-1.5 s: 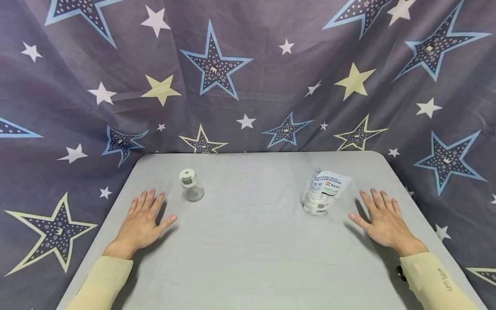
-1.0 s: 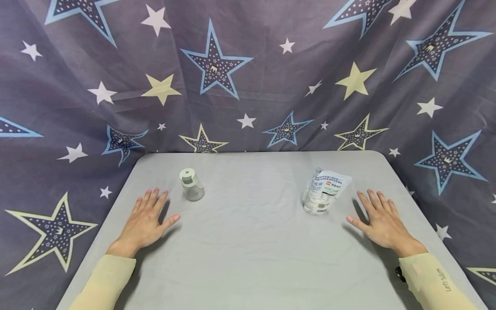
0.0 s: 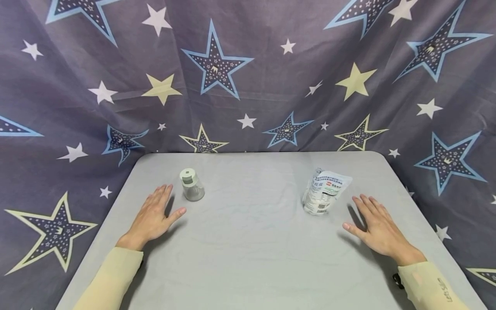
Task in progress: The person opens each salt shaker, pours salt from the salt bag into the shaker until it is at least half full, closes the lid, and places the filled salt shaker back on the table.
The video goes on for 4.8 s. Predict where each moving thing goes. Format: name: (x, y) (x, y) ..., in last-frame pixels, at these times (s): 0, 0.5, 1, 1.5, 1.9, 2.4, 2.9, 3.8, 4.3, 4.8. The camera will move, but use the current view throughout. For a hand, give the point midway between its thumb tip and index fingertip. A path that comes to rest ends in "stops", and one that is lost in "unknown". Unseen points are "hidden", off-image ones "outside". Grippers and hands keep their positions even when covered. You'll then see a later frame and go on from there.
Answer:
clear glass salt shaker jar: (194, 190) (194, 190) (194, 190) (194, 190) (194, 190) (193, 190) (194, 190) (199, 194) (205, 198) (211, 202)
pale green shaker lid: (188, 177) (188, 177) (188, 177) (188, 177) (188, 177) (188, 176) (188, 176) (195, 180) (201, 184) (207, 188)
left hand: (172, 196) (175, 192) (177, 187) (180, 185) (183, 184) (187, 184) (188, 184) (195, 190) (202, 195) (209, 199)
right hand: (342, 209) (336, 215) (330, 222) (324, 225) (321, 226) (318, 227) (316, 228) (312, 229) (311, 230) (308, 232)

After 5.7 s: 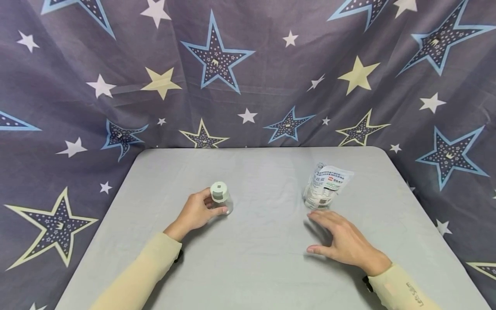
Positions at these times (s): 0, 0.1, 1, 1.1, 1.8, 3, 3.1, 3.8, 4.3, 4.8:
clear glass salt shaker jar: (222, 203) (223, 204) (231, 211) (232, 212) (240, 216) (251, 224) (252, 224) (258, 228) (262, 231) (263, 231)
pale green shaker lid: (219, 190) (220, 191) (228, 198) (229, 199) (237, 203) (250, 210) (251, 210) (258, 215) (262, 218) (263, 219)
left hand: (219, 201) (220, 201) (228, 207) (229, 209) (236, 212) (248, 220) (248, 221) (255, 225) (259, 228) (261, 228)
right hand: (302, 231) (301, 231) (295, 233) (295, 233) (291, 233) (286, 228) (285, 228) (280, 222) (272, 221) (261, 219)

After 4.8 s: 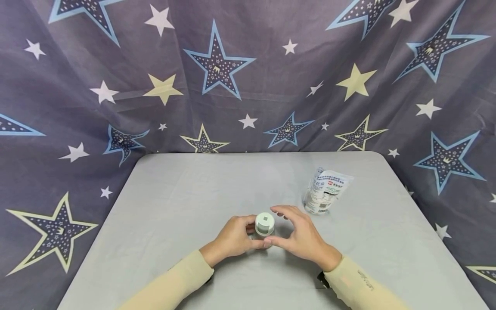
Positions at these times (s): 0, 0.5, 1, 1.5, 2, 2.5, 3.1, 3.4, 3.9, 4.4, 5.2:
right hand: (262, 223) (256, 222) (255, 224) (254, 223) (254, 223) (254, 224) (253, 223) (254, 226) (252, 224) stops

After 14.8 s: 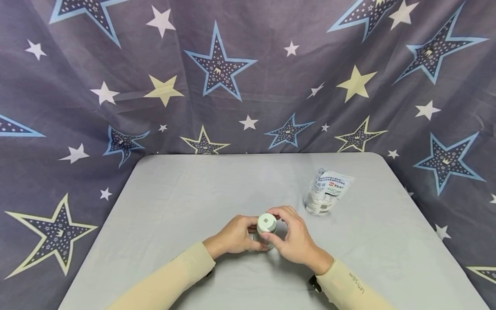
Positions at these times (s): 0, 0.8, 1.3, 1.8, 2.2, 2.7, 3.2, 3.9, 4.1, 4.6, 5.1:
pale green shaker lid: (267, 223) (266, 223) (265, 223) (268, 223) (273, 226) (283, 231) (287, 244) (294, 268) (295, 271) stops
right hand: (258, 223) (258, 227) (257, 224) (258, 223) (263, 225) (274, 231) (278, 245) (286, 270) (287, 273) stops

